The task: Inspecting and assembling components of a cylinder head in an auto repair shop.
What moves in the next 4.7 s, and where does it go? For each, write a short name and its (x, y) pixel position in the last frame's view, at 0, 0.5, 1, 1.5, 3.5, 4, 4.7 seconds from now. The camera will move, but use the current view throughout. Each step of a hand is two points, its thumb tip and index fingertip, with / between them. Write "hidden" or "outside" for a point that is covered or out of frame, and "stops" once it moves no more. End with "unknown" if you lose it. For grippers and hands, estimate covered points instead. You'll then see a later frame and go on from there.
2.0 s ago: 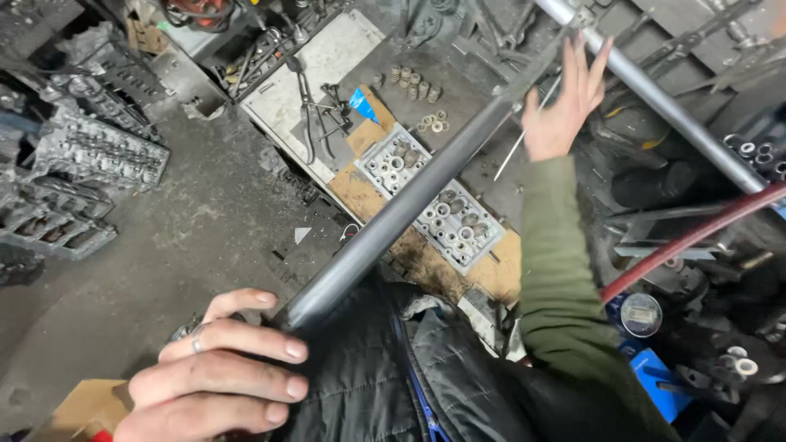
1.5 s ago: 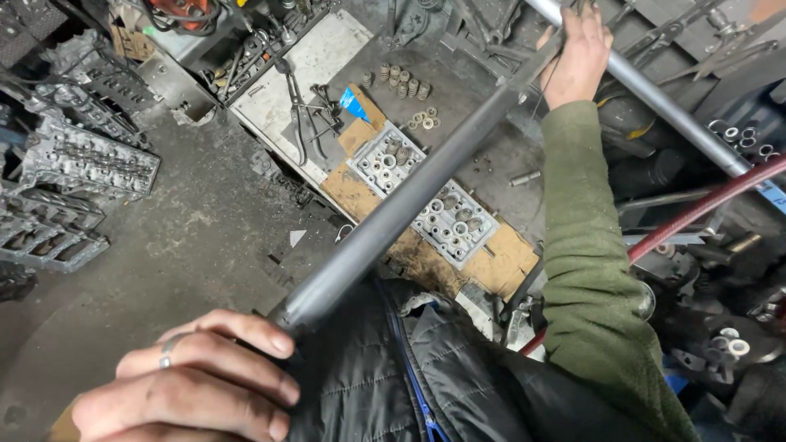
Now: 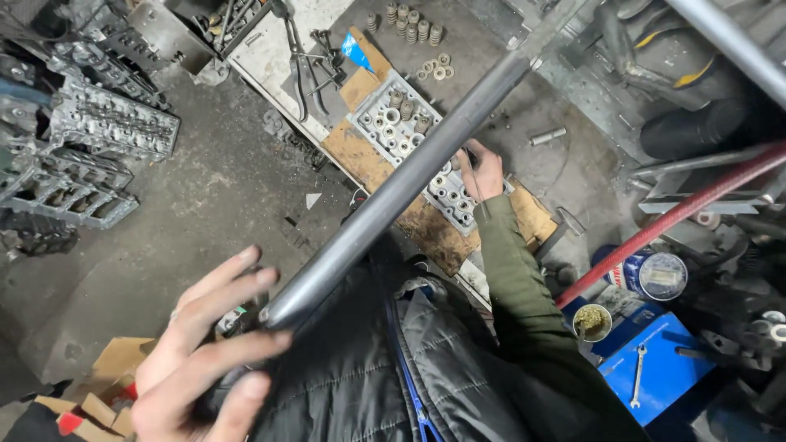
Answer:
long steel valve spring compressor lever: (411, 178) hidden hidden hidden (486, 135) (479, 148) (461, 158)
left hand: (227, 379)/(246, 348) (554, 42)/(545, 37) (524, 141)/(521, 130) (517, 148)/(518, 124) (509, 164)/(539, 102) (508, 168)/(532, 107) (482, 132)/(532, 109)
right hand: (458, 151)/(460, 140) (506, 181)/(505, 175) (510, 215)/(522, 196) (512, 201)/(517, 183) unknown

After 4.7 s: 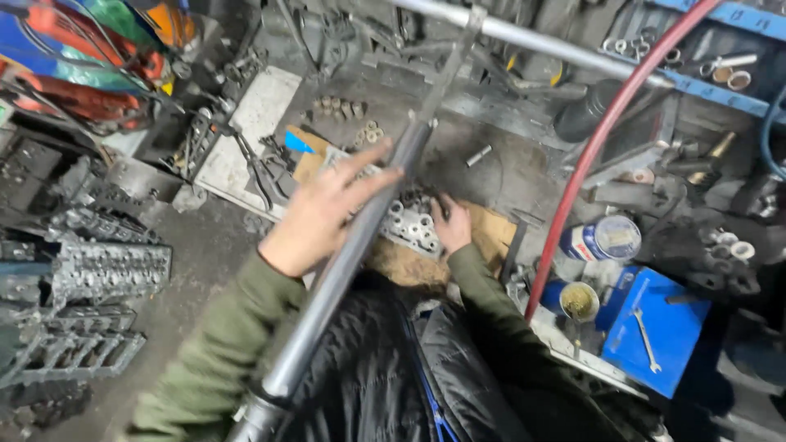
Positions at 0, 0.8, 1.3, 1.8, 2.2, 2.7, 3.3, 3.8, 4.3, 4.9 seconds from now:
long steel valve spring compressor lever: (362, 233) hidden hidden hidden hidden (407, 239) (417, 224) (408, 213) (434, 231) (432, 234)
left hand: (369, 207)/(394, 175) (445, 135)/(443, 132) unknown
right hand: (431, 207)/(434, 193) (439, 215)/(440, 216) (455, 241)/(460, 237) (459, 241)/(460, 240) (480, 226)/(473, 225) (423, 224)/(435, 213) (421, 230)/(432, 220) unknown

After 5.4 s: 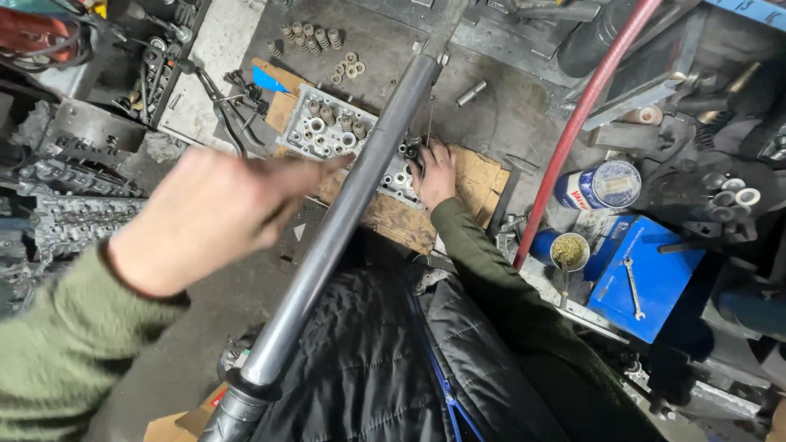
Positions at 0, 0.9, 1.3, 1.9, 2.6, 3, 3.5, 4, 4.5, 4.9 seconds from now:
long steel valve spring compressor lever: (359, 190) (406, 244) (412, 253) (416, 247) (409, 192) (384, 217) (358, 201) (356, 212) (385, 213) (394, 215)
thin metal pick rod: (430, 133) (457, 198) (470, 229) (465, 240) hidden hidden hidden hidden hidden hidden
left hand: (319, 186)/(347, 151) (480, 129)/(476, 87) (482, 127)/(488, 97) (495, 108)/(503, 100) (462, 109)/(452, 48) (453, 195)/(430, 111) (429, 160)/(406, 88) (421, 152)/(409, 94) (430, 172)/(430, 121) (441, 177)/(440, 128)
right hand: (411, 161)/(421, 146) (454, 207)/(449, 205) (449, 216)/(452, 206) (445, 224)/(453, 207) (441, 193)/(439, 179) (407, 169)/(413, 154) (413, 166)/(419, 156) outside (426, 168)/(433, 143) (420, 174)/(423, 153)

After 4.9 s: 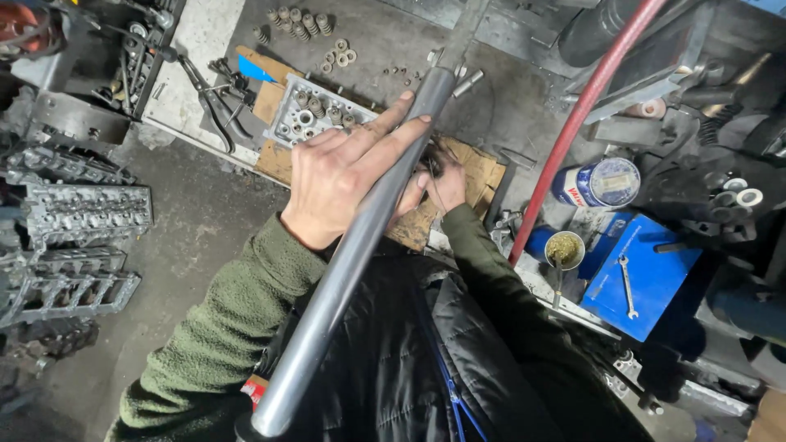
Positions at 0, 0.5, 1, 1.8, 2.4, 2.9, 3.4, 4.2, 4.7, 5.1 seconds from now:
long steel valve spring compressor lever: (375, 211) (373, 209) (388, 219) (431, 253) (416, 234) (409, 230) (392, 287) outside outside hidden
thin metal pick rod: hidden hidden (491, 247) (479, 273) hidden hidden (423, 232) (519, 105) hidden hidden
left hand: (423, 171)/(420, 120) (484, 77)/(435, 43) (470, 133)/(454, 95) (494, 138)/(501, 131) (493, 139)/(491, 122) (481, 143)/(477, 130) (433, 343)/(406, 252) (518, 99)/outside unknown
right hand: (419, 165)/(421, 143) (417, 163)/(424, 145) (464, 221)/(454, 214) (459, 229)/(454, 223) (455, 238)/(450, 227) (420, 193)/(440, 186) (411, 197)/(429, 189) (524, 39)/outside outside outside

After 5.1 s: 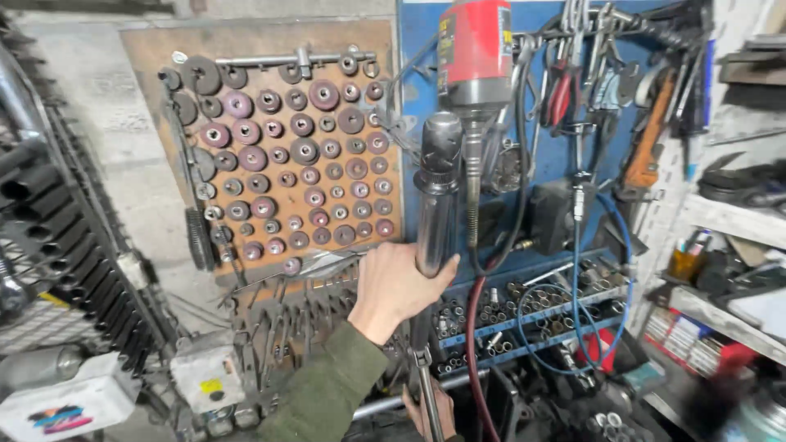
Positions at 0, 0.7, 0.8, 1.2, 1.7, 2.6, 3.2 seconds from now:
long steel valve spring compressor lever: (429, 276) (400, 232) (401, 235) (405, 215) (432, 213) (448, 272) (349, 301)
left hand: (456, 260)/(427, 267) (417, 211)/(388, 230) (420, 203)/(391, 219) (421, 191)/(403, 208) (448, 155)/(399, 127) (484, 254)/(457, 235) (246, 369)/(250, 355)
right hand: (404, 395)/(419, 376) (431, 392)/(434, 377) (433, 395)/(433, 380) (444, 408)/(451, 400) (482, 415)/(484, 420) outside outside

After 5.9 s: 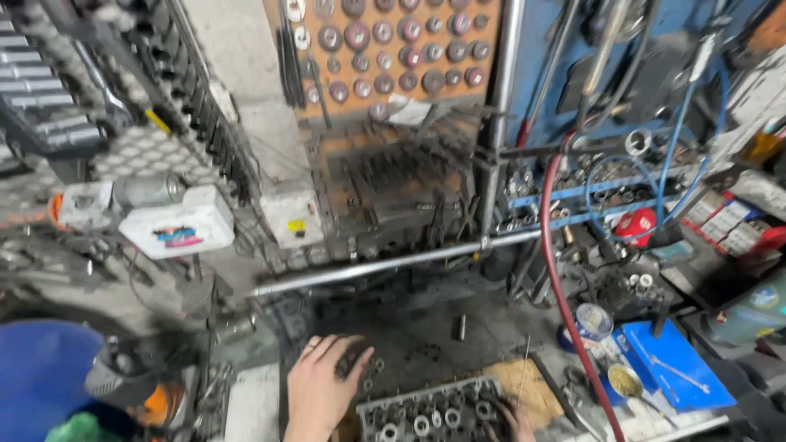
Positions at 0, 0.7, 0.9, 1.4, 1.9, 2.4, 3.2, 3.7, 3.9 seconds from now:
coiled valve spring with retainer: hidden hidden (399, 415) (389, 414) (407, 359) (404, 332) (410, 326) stops
coiled valve spring with retainer: hidden hidden (516, 388) (513, 384) (455, 342) (411, 323) (419, 323) stops
left hand: (368, 347)/(356, 334) (406, 438)/(392, 420) (406, 425)/(390, 407) (397, 419)/(384, 406) (407, 365)/(399, 352) (403, 339)/(398, 325) (384, 395)/(376, 384) (418, 418)/(406, 397) (416, 415)/(408, 395)

